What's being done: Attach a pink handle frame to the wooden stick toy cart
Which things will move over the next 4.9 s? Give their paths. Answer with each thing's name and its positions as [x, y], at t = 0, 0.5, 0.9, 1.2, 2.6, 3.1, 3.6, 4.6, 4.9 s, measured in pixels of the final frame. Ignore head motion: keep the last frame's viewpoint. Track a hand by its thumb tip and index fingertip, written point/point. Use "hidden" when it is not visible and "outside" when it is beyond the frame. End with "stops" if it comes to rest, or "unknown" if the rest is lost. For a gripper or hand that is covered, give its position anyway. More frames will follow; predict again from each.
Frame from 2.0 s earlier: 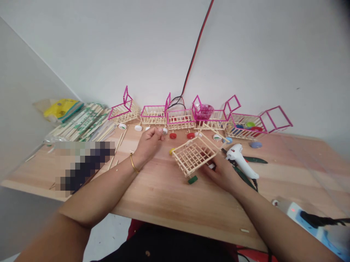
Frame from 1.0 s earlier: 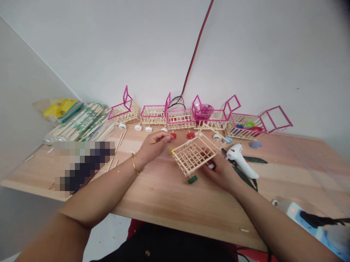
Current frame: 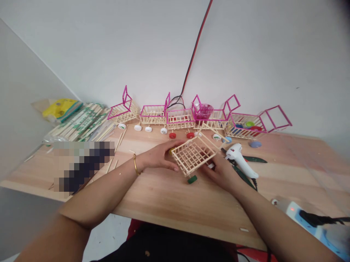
unpainted wooden stick toy cart: [195, 155] [196, 154] [197, 151] [198, 150] [193, 157] [192, 156] [191, 155] [188, 148] [186, 144]
left hand: [180, 173]/[188, 142] [182, 168]/[188, 146] [180, 161]/[184, 141] [181, 161]/[183, 140] [178, 163]/[178, 162] [180, 164]/[179, 164] [180, 164]/[179, 163] [178, 158]/[180, 157] [175, 155]/[177, 156]
right hand: [201, 163]/[198, 157] [201, 163]/[198, 157] [200, 163]/[202, 160] [200, 162]/[200, 157] [200, 162]/[200, 154] [201, 163]/[199, 154] [200, 162]/[199, 151] [201, 161]/[201, 147] [201, 161]/[202, 147]

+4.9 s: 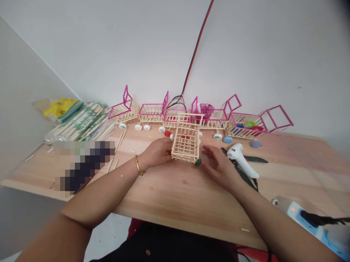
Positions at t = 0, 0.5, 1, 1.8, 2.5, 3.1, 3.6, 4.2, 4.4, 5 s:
left hand: [176, 155]/[178, 155] [176, 156]/[178, 157] [178, 161]/[182, 154] [177, 160]/[179, 158] [180, 163]/[178, 161] [181, 170]/[179, 162] [183, 170]/[180, 162] [182, 169]/[180, 162] [182, 168]/[180, 161] [181, 164]/[181, 159]
right hand: [202, 161]/[202, 147] [203, 160]/[205, 160] [204, 160]/[206, 164] [204, 159]/[206, 163] [204, 160]/[206, 164] [203, 161]/[207, 167] [202, 161]/[206, 165] [203, 161]/[201, 160] stops

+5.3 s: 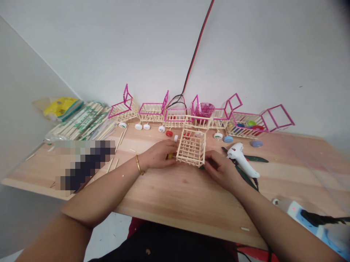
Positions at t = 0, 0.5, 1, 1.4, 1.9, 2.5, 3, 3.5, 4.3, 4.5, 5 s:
left hand: [179, 161]/[180, 159] [180, 160]/[184, 160] [181, 159]/[183, 159] [181, 164]/[182, 158] [184, 168]/[185, 160] [183, 170]/[182, 163] [182, 169]/[179, 159] [180, 165]/[181, 125] [181, 165]/[183, 130] [180, 159]/[181, 129] [180, 151]/[182, 132]
right hand: [203, 161]/[201, 161] [203, 162]/[201, 162] [203, 162]/[201, 162] [202, 164]/[200, 162] [200, 167]/[199, 162] [203, 168]/[201, 161] [201, 167]/[199, 159] [200, 165]/[202, 148] [203, 163]/[203, 146] [205, 161]/[205, 145] [210, 158]/[207, 147]

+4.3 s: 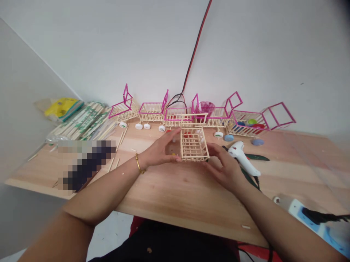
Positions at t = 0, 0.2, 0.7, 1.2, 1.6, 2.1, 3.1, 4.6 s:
unpainted wooden stick toy cart: [194, 144] [194, 145] [194, 149] [193, 150] stops
left hand: [181, 164]/[183, 129] [180, 158]/[182, 128] [180, 150]/[182, 132] [181, 152]/[184, 142] [182, 152]/[184, 143] [182, 153]/[183, 145] [182, 153]/[179, 147] [183, 156]/[180, 145]
right hand: [203, 162]/[203, 145] [206, 160]/[205, 144] [211, 156]/[207, 146] [210, 157]/[206, 150] [209, 158]/[205, 151] [208, 160]/[203, 153] [211, 156]/[206, 150] [196, 176]/[204, 141]

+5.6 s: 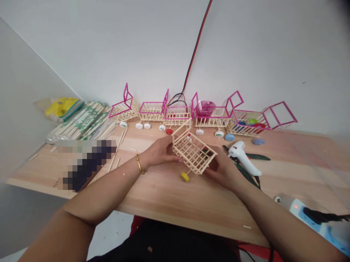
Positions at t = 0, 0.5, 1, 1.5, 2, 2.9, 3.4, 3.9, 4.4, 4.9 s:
left hand: [186, 162]/[186, 143] [186, 165]/[190, 144] [187, 165]/[190, 146] [186, 167]/[190, 147] [186, 166]/[190, 147] [178, 146]/[178, 137] [178, 144]/[176, 141] [171, 164]/[179, 149] [172, 144]/[173, 140] [168, 161]/[177, 126]
right hand: [200, 165]/[199, 147] [200, 166]/[198, 150] [200, 167]/[198, 151] [202, 163]/[199, 152] [204, 163]/[199, 156] [200, 176]/[197, 170] [206, 157]/[207, 147] [206, 159]/[205, 152] [201, 168]/[207, 166] [201, 167]/[205, 153]

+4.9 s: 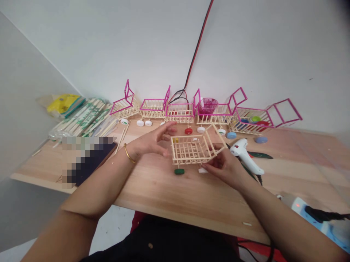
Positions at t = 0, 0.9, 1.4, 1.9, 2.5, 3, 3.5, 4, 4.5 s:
left hand: [169, 158]/[179, 123] [180, 163]/[185, 128] [180, 166]/[184, 133] [182, 172]/[188, 135] [180, 169]/[185, 130] [177, 172]/[189, 138] [176, 174]/[191, 140] stops
right hand: [202, 164]/[206, 151] [206, 157]/[208, 152] [203, 163]/[207, 147] [204, 164]/[208, 148] [204, 164]/[206, 151] [205, 166]/[202, 148] [228, 141]/[226, 143] [227, 117]/[224, 123] [203, 103]/[200, 96]

